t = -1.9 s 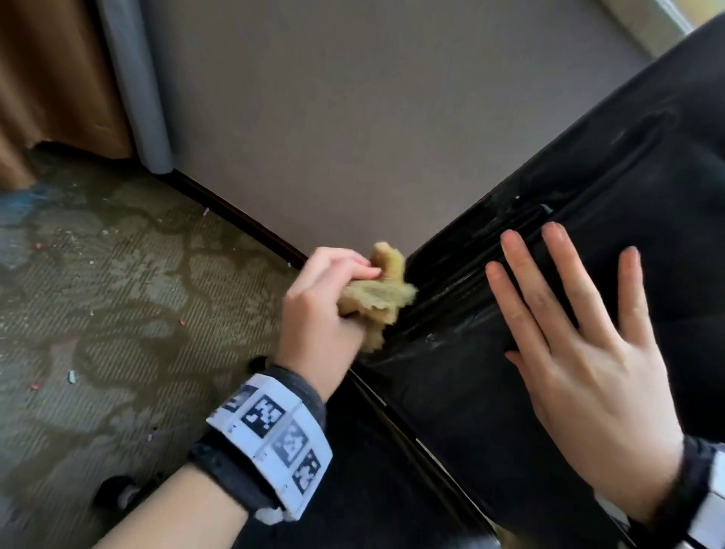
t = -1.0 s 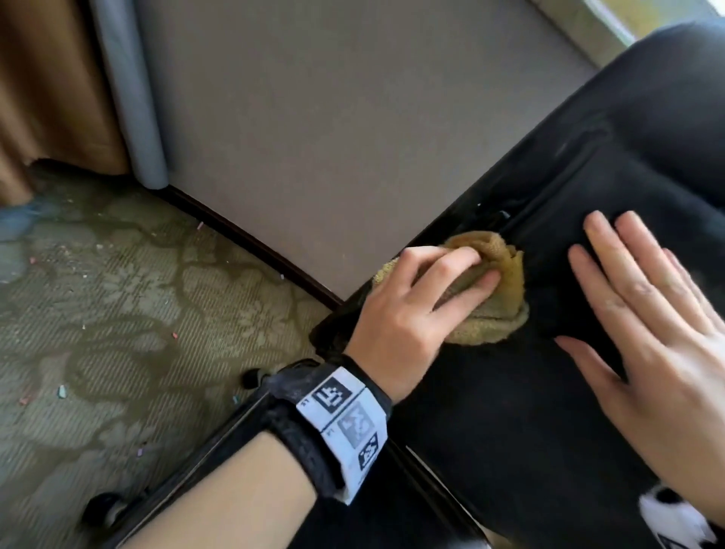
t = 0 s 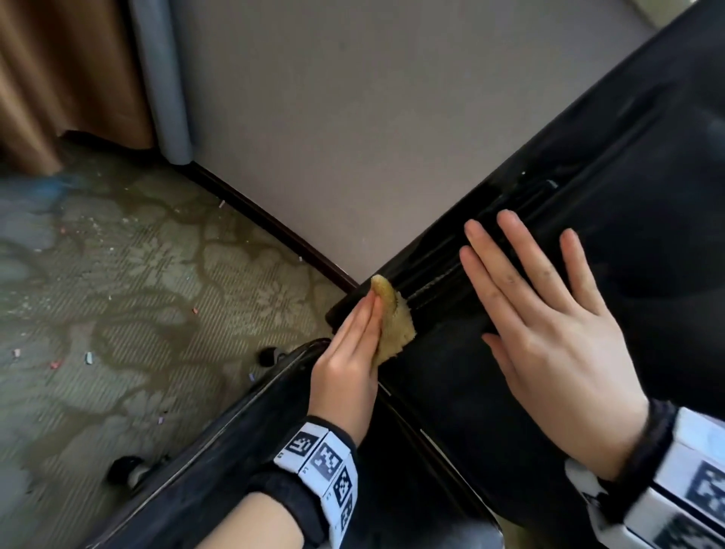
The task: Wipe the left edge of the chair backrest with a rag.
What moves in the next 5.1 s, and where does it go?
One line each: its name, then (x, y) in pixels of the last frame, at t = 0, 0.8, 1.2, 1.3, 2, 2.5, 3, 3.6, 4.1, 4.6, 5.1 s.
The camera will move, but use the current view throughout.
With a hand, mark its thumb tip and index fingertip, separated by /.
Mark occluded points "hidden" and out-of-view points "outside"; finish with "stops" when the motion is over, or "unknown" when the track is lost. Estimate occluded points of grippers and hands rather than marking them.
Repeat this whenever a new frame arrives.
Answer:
yellow-tan rag: (393, 323) (358, 352) (352, 335) (351, 334) (391, 323) (438, 260) (349, 321) (383, 301) (339, 333) (346, 351) (382, 346)
left hand: (372, 356)/(380, 299) (352, 327)/(361, 344) (343, 321)/(348, 335) (344, 319)/(348, 334) (351, 352)/(384, 298) (399, 280)/(429, 231) (322, 332)/(350, 302) (355, 320)/(384, 269) (325, 343)/(331, 314) (346, 338)/(359, 346) (360, 341)/(390, 302)
right hand: (504, 320)/(478, 246) (512, 327)/(476, 249) (508, 319)/(472, 246) (506, 321)/(472, 248) (495, 316)/(469, 256) (485, 320)/(461, 282) (486, 318)/(458, 283) (510, 322)/(484, 304) (498, 325)/(473, 308) (493, 329)/(467, 311) (491, 331)/(467, 308)

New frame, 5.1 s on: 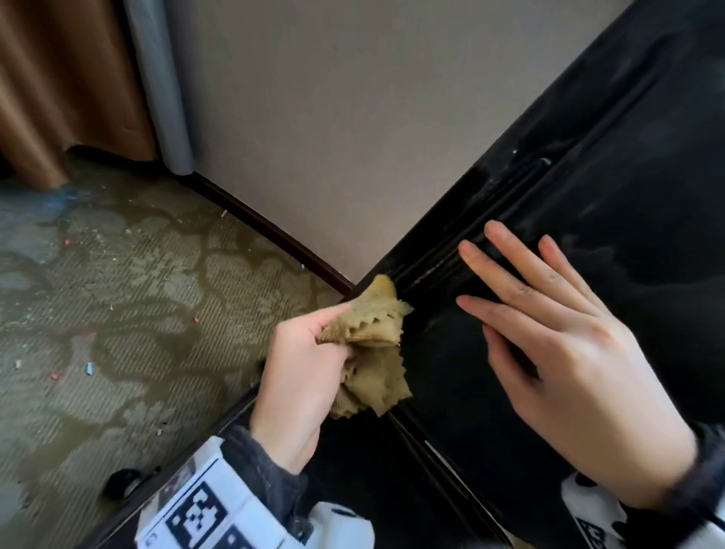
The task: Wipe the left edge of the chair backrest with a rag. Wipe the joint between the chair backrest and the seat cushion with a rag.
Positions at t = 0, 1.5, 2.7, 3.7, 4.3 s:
yellow-tan rag: (370, 346) (321, 414) (395, 407) (338, 358) (367, 401)
left hand: (348, 341)/(378, 298) (312, 391)/(339, 407) (316, 444)/(326, 376) (314, 440)/(331, 380) (345, 464)/(358, 384)
right hand: (486, 326)/(459, 302) (321, 419)/(331, 385) (390, 417)/(388, 408) (343, 372)/(344, 360) (375, 414)/(374, 398)

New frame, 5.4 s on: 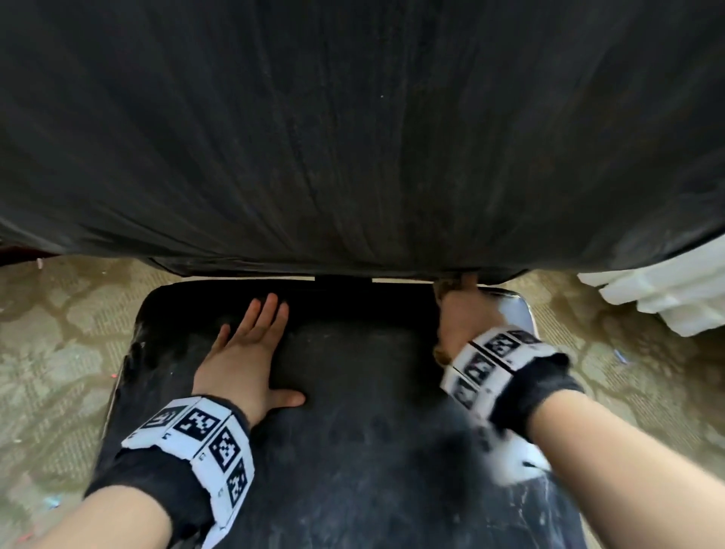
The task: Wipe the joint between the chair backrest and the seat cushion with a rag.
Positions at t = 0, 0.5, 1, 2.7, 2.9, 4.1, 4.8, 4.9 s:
yellow-tan rag: (445, 294) (508, 311) (469, 341) hidden (250, 298) (393, 286) (428, 291) (468, 292)
left hand: (308, 389)/(286, 292) (309, 388)/(285, 291) (308, 388)/(284, 290) (230, 407)/(205, 303) (212, 386)/(203, 306) (206, 416)/(147, 322) (210, 417)/(148, 316) (209, 416)/(154, 317)
right hand: (451, 309)/(442, 291) (515, 317)/(514, 302) (475, 315)/(472, 302) unknown

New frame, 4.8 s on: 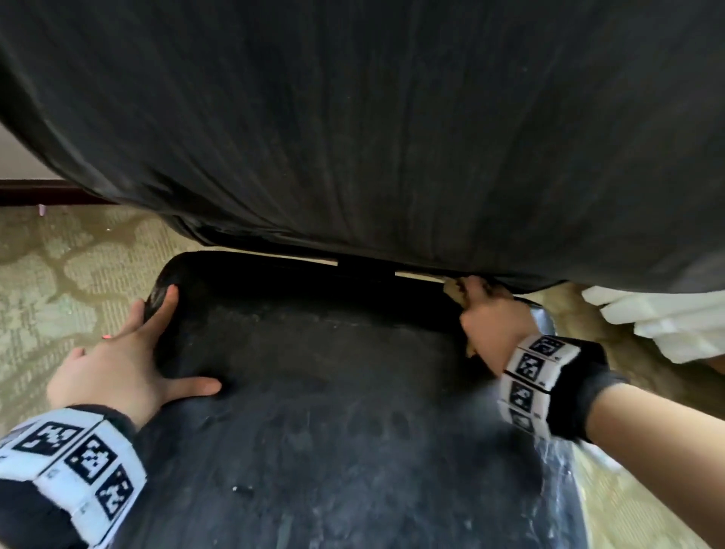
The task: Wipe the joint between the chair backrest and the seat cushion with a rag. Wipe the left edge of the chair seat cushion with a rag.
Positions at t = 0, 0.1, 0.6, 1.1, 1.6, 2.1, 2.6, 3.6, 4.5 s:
yellow-tan rag: (458, 294) (497, 300) (393, 285) (442, 323) (123, 303) (169, 349) (158, 366) (137, 300) (123, 381)
left hand: (233, 392)/(173, 278) (234, 390)/(178, 280) (229, 378)/(212, 280) (195, 387)/(182, 315) (54, 338)/(52, 290) (128, 303)/(125, 310) (89, 361)/(150, 358) (98, 323)/(126, 266) (76, 404)/(137, 353)
right hand: (476, 311)/(470, 290) (515, 319)/(507, 293) (411, 312)/(401, 281) (428, 298)/(442, 303) (135, 323)/(97, 251) (183, 356)/(127, 318) (183, 336)/(164, 308) (179, 319)/(162, 265) (190, 317)/(169, 263)

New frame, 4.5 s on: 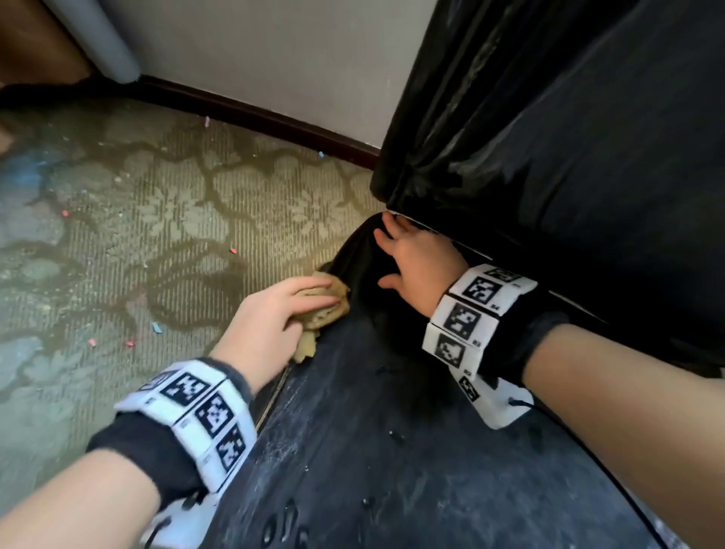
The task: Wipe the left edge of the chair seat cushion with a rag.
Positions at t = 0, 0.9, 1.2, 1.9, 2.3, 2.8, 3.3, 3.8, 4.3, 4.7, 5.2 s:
yellow-tan rag: (321, 311) (306, 328) (267, 316) (297, 360) (242, 426) (164, 544) outside outside outside (275, 343) (290, 370)
left hand: (285, 317)/(335, 292) (278, 323)/(331, 297) (238, 316)/(276, 275) (273, 362)/(311, 340) (225, 426)/(268, 390) (156, 536)/(203, 486) outside outside outside (231, 380)/(266, 327) (242, 401)/(290, 345)
right hand: (378, 274)/(369, 219) (377, 271)/(368, 221) (317, 350)/(313, 290) (316, 348)/(314, 293) (307, 358)/(310, 291) (308, 356)/(308, 293) (308, 356)/(310, 291) (307, 356)/(305, 293) (307, 357)/(306, 294) (353, 305)/(335, 277) (396, 310)/(362, 288)

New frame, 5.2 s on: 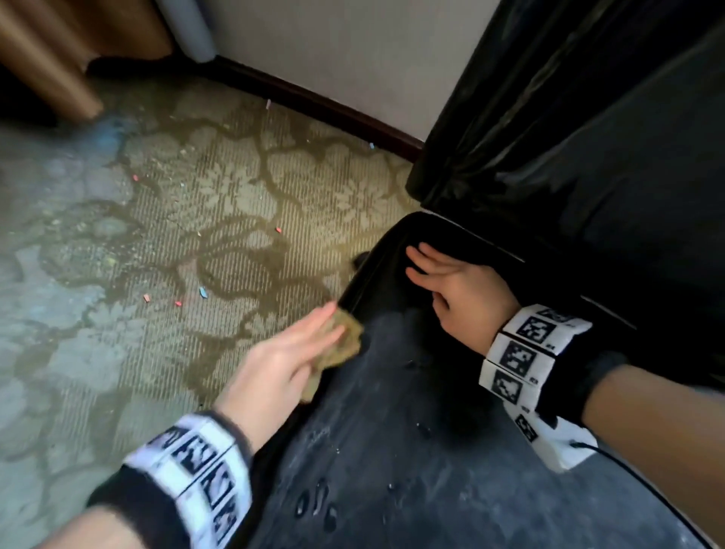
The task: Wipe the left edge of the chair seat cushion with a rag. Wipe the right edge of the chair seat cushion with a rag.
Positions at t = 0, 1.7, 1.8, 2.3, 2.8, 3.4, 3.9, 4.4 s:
yellow-tan rag: (335, 343) (229, 420) (330, 344) (587, 327) outside outside outside outside
left hand: (289, 365)/(338, 319) (198, 444)/(263, 382) (284, 374)/(341, 313) (558, 362)/(603, 271) (699, 503)/outside (671, 514)/(718, 425) (670, 513)/(722, 428) (674, 514)/outside
right hand: (438, 303)/(408, 278) (435, 287)/(413, 267) (416, 301)/(404, 279) (564, 332)/(576, 299) outside outside outside outside

